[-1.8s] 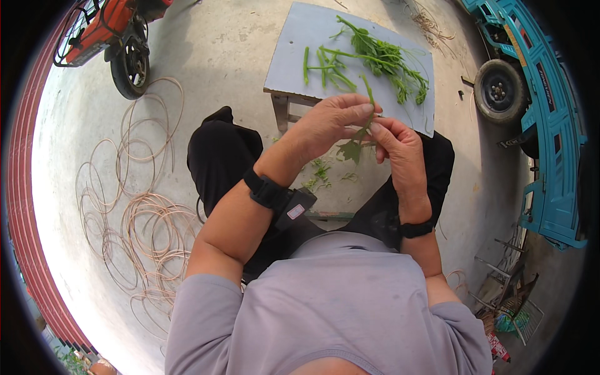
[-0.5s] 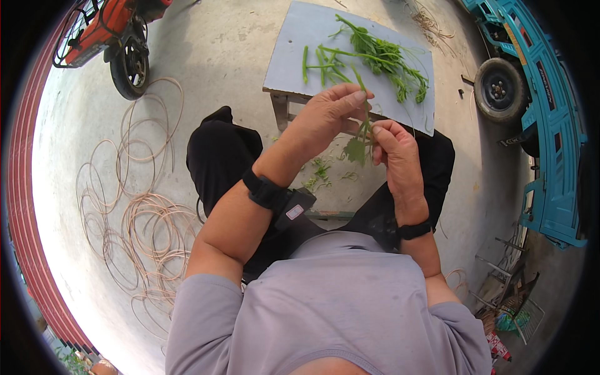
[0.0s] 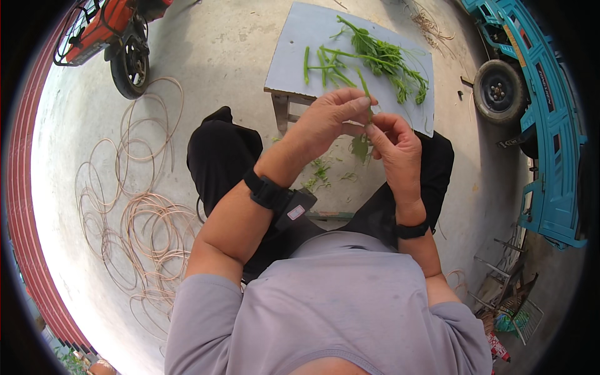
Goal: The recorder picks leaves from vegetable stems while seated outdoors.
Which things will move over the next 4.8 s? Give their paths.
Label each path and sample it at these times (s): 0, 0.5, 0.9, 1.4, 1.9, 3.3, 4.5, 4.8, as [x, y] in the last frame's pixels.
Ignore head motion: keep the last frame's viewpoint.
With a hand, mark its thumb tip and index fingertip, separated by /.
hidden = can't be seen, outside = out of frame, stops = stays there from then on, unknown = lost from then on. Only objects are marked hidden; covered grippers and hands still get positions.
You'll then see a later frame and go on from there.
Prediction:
small leafy vegetable sprig: [364, 136] [366, 139] [369, 137] [367, 136] [369, 137] [368, 136] [357, 121] [359, 119]
left hand: [364, 98]/[373, 103] [345, 81]/[347, 83] [350, 81]/[338, 69] [371, 127]/[370, 124] [368, 125]/[368, 120] [365, 104]/[365, 108] [356, 92]/[355, 94] [359, 92]/[358, 93]
right hand: [370, 127]/[371, 122] [384, 126]/[382, 123] [391, 125]/[387, 121] [387, 127]/[381, 122] [386, 124]/[383, 122] [392, 130]/[389, 125] [346, 261]/[322, 247] [366, 289]/[352, 284]

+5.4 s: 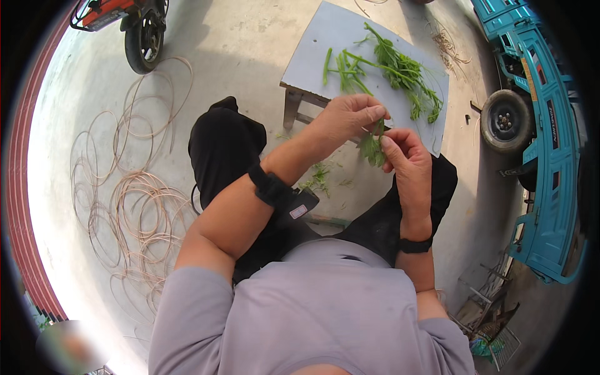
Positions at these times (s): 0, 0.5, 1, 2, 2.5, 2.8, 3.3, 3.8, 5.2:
small leafy vegetable sprig: [374, 143] [377, 143] [378, 141] [382, 143] [389, 133] [387, 133] [387, 138] stops
left hand: [383, 108]/[385, 119] [383, 125]/[383, 126] [385, 135]/[385, 132] [383, 138]/[384, 133] [386, 131]/[386, 130] [384, 128]/[384, 129] [373, 110]/[380, 111] [386, 127]/[387, 127] [385, 136]/[386, 132]
right hand: [384, 140]/[384, 136] [391, 135]/[390, 133] [394, 135]/[389, 134] [396, 135]/[391, 137] [400, 133]/[392, 134] [397, 135]/[391, 135] [420, 157]/[415, 155] [396, 135]/[395, 132] [394, 136]/[390, 138]

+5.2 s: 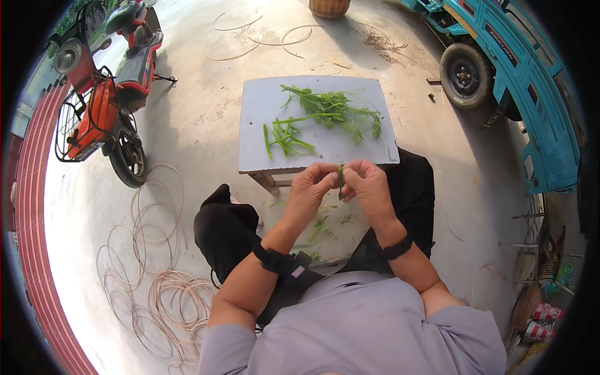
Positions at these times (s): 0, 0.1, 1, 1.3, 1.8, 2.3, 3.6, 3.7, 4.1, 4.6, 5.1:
small leafy vegetable sprig: [340, 179] [339, 180] [336, 176] [336, 180] [339, 192] [333, 202] [333, 194] [334, 194] [335, 194] [339, 190] [348, 187]
left hand: [337, 175]/[339, 170] [337, 174]/[338, 170] [317, 160]/[321, 158] [320, 161]/[325, 158] [335, 176]/[338, 172] [334, 179]/[335, 173] [334, 180]/[332, 171] [334, 179]/[332, 171] [335, 180]/[334, 171] [337, 183]/[334, 176] [341, 184]/[344, 180]
right hand: [345, 171]/[343, 173] [345, 171]/[342, 173] [387, 203]/[380, 200] [355, 215]/[347, 212] [344, 180]/[344, 178] [359, 168]/[362, 166] [343, 180]/[340, 175] [343, 180]/[341, 174] [346, 179]/[342, 172] [348, 178]/[346, 169] [358, 169]/[355, 162]

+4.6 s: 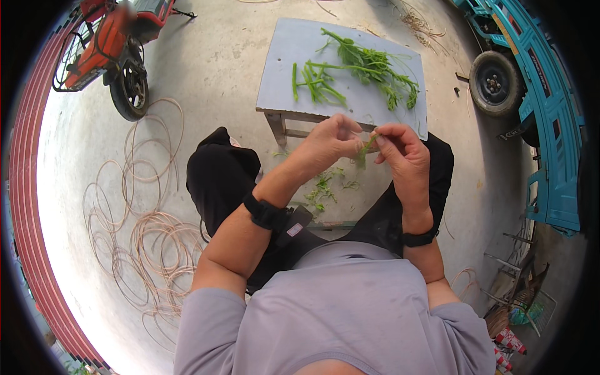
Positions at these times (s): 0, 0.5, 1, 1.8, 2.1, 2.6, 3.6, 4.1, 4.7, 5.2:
left hand: [364, 143]/[361, 134] [369, 145]/[370, 142] [368, 142]/[365, 143] [364, 143]/[360, 143] [365, 145]/[361, 145] [366, 145]/[363, 143] [363, 133]/[364, 139] [366, 147]/[368, 149] stops
right hand: [379, 139]/[379, 130] [391, 133]/[389, 125] [378, 137]/[373, 134] [373, 140]/[370, 137] [372, 140]/[369, 139] [371, 142]/[369, 143] [383, 142]/[378, 137] [376, 140]/[374, 138] stops

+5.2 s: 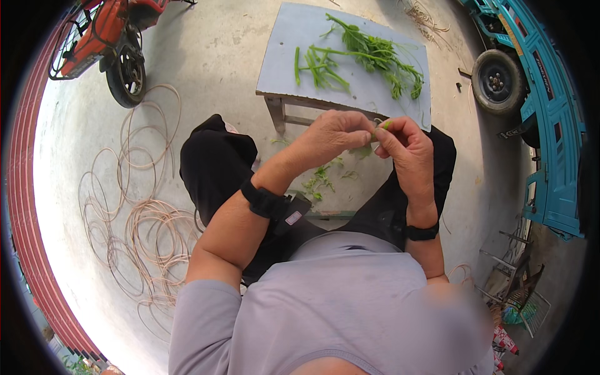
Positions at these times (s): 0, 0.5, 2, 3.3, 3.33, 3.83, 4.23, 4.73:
small leafy vegetable sprig: [369, 142] [372, 137] [363, 126] hidden hidden hidden hidden hidden
thick vegetable stalk with broad leaf: [351, 36] [351, 36] [351, 36] [351, 36] [351, 36] [351, 36] [351, 36] [380, 29]
left hand: [371, 137]/[373, 138] [371, 129]/[371, 135] [358, 121]/[356, 121] [319, 81]/[314, 66] [321, 81]/[316, 66] [320, 71]/[322, 62] [333, 74]/[335, 69] [329, 74]/[333, 70]
right hand: [378, 131]/[381, 129] [383, 131]/[384, 128] [373, 130]/[374, 125] [380, 78]/[385, 73] [380, 76]/[385, 72] [394, 64]/[394, 64] [369, 52]/[374, 51] [402, 34]/[401, 37]

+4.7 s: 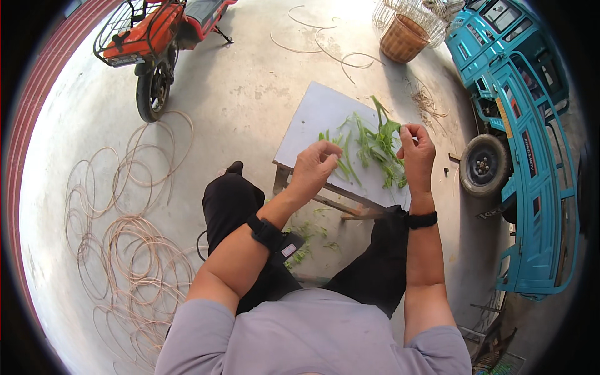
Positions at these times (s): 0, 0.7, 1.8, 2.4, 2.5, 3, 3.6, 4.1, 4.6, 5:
thick vegetable stalk with broad leaf: [386, 126] [447, 141] [392, 161] [407, 137] [408, 134] [392, 136] stops
long thin leafy vegetable shoot: hidden [385, 163] [385, 163] [385, 163] [385, 163] [388, 165] [376, 207] [365, 217] [362, 223] [363, 226]
pile of trimmed green stem pieces: [341, 157] [341, 157] [330, 149] [329, 149] [329, 148] [333, 143] [334, 152] stops
left hand: [336, 157]/[340, 154] [343, 156]/[347, 150] [365, 189]/[370, 171] [367, 179]/[363, 156] [366, 178]/[361, 155] [363, 170]/[359, 146] [366, 183]/[369, 181] [356, 206]/[361, 201] [358, 208]/[361, 201] [358, 195]/[360, 197]
right hand: [403, 130]/[402, 133] [464, 150]/[460, 146] [389, 163]/[395, 155] [407, 149]/[409, 138] [407, 145]/[411, 133] [387, 173]/[391, 169] [369, 216]/[369, 211] [376, 205]/[370, 202] [376, 207]/[370, 208] [370, 211]/[365, 212]

